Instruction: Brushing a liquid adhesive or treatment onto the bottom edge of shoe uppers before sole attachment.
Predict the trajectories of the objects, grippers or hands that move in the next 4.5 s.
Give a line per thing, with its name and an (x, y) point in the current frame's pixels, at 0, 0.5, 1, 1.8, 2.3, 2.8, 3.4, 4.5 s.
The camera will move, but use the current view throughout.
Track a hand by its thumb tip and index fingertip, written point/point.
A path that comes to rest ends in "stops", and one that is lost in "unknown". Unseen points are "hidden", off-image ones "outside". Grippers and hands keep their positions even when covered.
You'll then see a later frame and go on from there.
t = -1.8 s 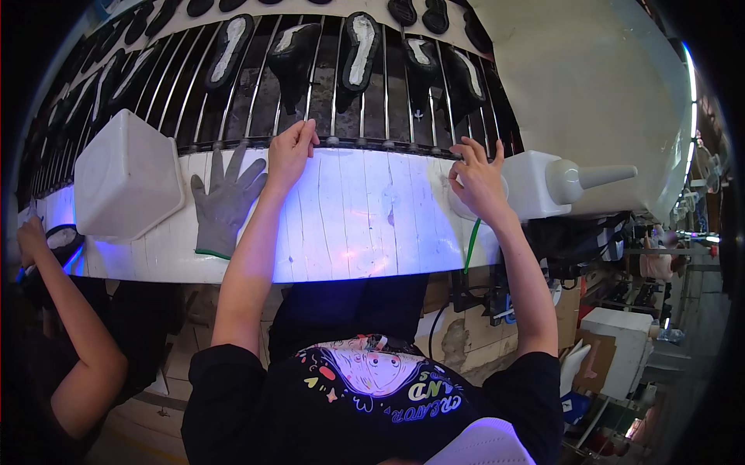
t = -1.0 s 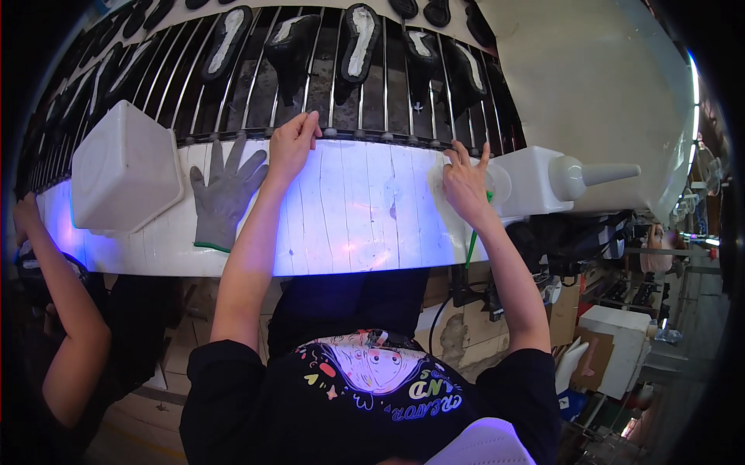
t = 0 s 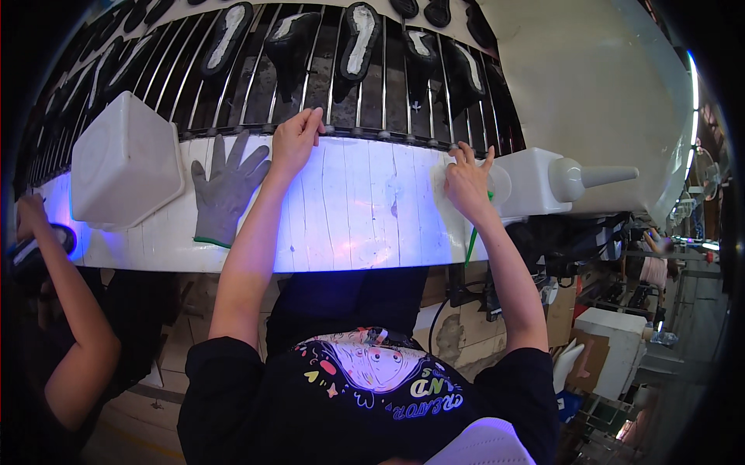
right hand: (455, 179)/(455, 178) (468, 170)/(469, 169) (444, 183)/(447, 183) (458, 165)/(461, 165) (459, 164)/(462, 163) (447, 185)/(449, 179) (449, 177)/(451, 174) (436, 161)/(446, 150)

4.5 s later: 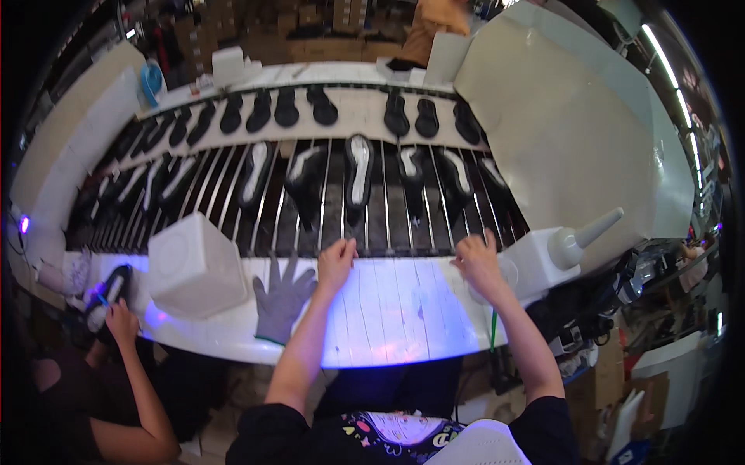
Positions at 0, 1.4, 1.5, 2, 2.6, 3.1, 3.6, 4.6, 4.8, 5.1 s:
black boot upper with white insole: (455, 181) (455, 181) (455, 181) (455, 181) (455, 181) (455, 181) (455, 181) (449, 202) (403, 275) (350, 305)
left hand: (352, 241)/(352, 256) (344, 242)/(342, 256) (345, 242)/(342, 256) (352, 243)/(349, 257) (357, 244)/(356, 259) (355, 244)/(354, 258) (352, 243)/(351, 257) (374, 250)/(362, 236) (390, 291)/(383, 265) (384, 320)/(361, 291)
right hand: (453, 264)/(459, 254) (376, 272)/(379, 258) (377, 272)/(379, 258) (384, 273)/(385, 257) (389, 275)/(391, 258) (389, 274)/(390, 259) (443, 201)/(466, 201) (477, 222)/(482, 200) (473, 285)/(463, 244) (515, 297)/(517, 294)

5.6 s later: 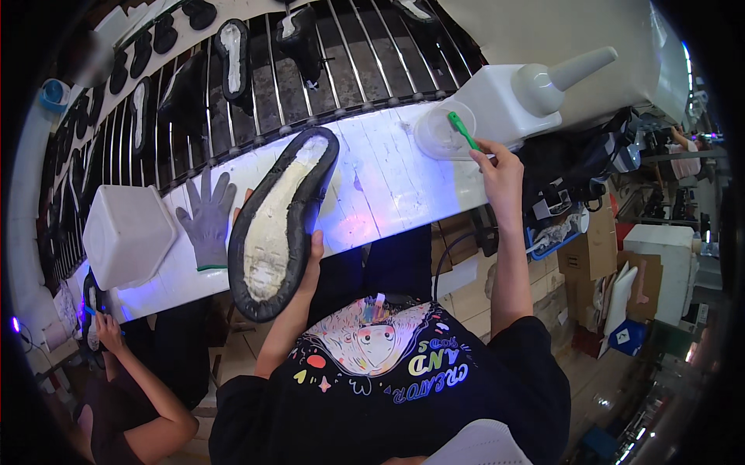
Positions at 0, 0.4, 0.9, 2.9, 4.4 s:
black boot upper with white insole: (283, 223) (289, 234) (307, 243) (347, 232) (345, 232)
green toothbrush: (469, 138) (462, 147) (459, 150) (361, 156) (343, 230)
left hand: (320, 232)/(274, 204) (334, 236)/(291, 193) (350, 254)/(301, 205) (383, 245)/(331, 230) (370, 238)/(326, 192)
right hand: (476, 154)/(478, 146) (465, 152)/(474, 153) (468, 158)/(466, 159) (391, 165)/(395, 166) (393, 218)/(398, 214)

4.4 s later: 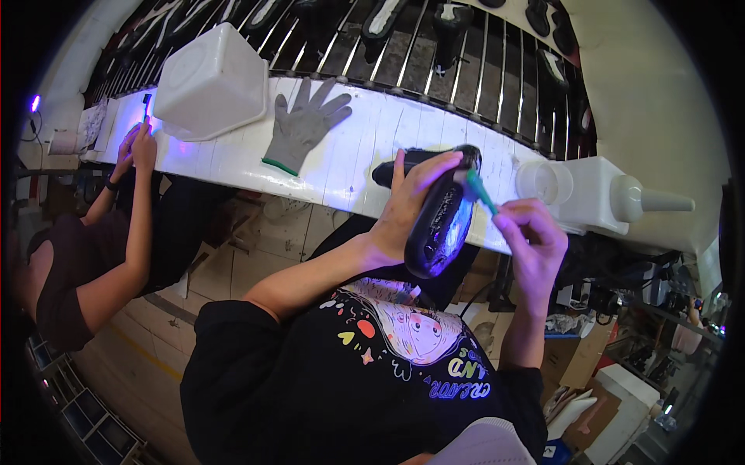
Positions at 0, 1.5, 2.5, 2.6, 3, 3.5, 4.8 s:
black boot upper with white insole: (440, 209) (466, 170) (389, 165) (395, 166) (438, 196) (450, 197) (438, 196)
green toothbrush: (489, 203) (516, 176) (539, 205) (538, 206) (532, 184) (511, 204) (496, 249)
left hand: (456, 227)/(454, 166) (436, 196)/(473, 182) (359, 123)/(411, 154) (369, 124)/(414, 148) (423, 144)/(444, 160) (447, 158)/(457, 147) (440, 155)/(443, 144)
right hand: (494, 223)/(499, 221) (532, 177)/(538, 169) (541, 211)/(535, 209) (543, 209)/(534, 206) (542, 195)/(538, 185) (516, 217)/(520, 208) (506, 250)/(507, 240)

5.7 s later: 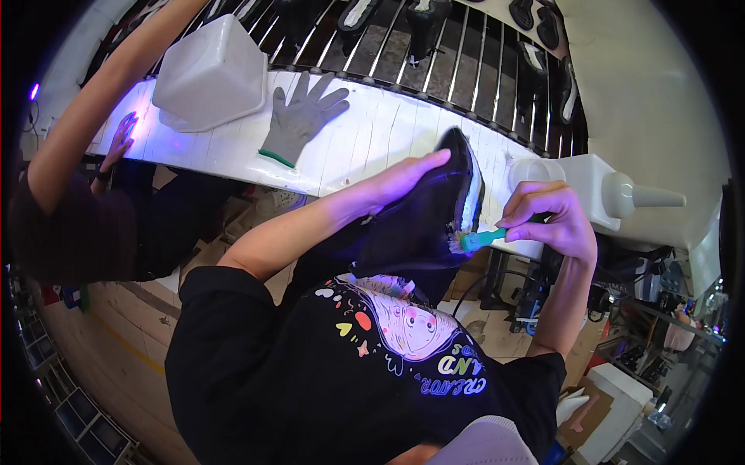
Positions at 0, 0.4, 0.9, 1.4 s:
black boot upper with white insole: (431, 209) (428, 239) (426, 249) (416, 176)
green toothbrush: (495, 235) (497, 220) (498, 234) (554, 165)
left hand: (447, 154)/(459, 178) (463, 223)/(474, 243) (457, 226)/(466, 251) (415, 123)/(431, 145)
right hand: (507, 243)/(506, 229) (505, 229)/(503, 216) (508, 234)/(505, 221) (553, 188)/(556, 182)

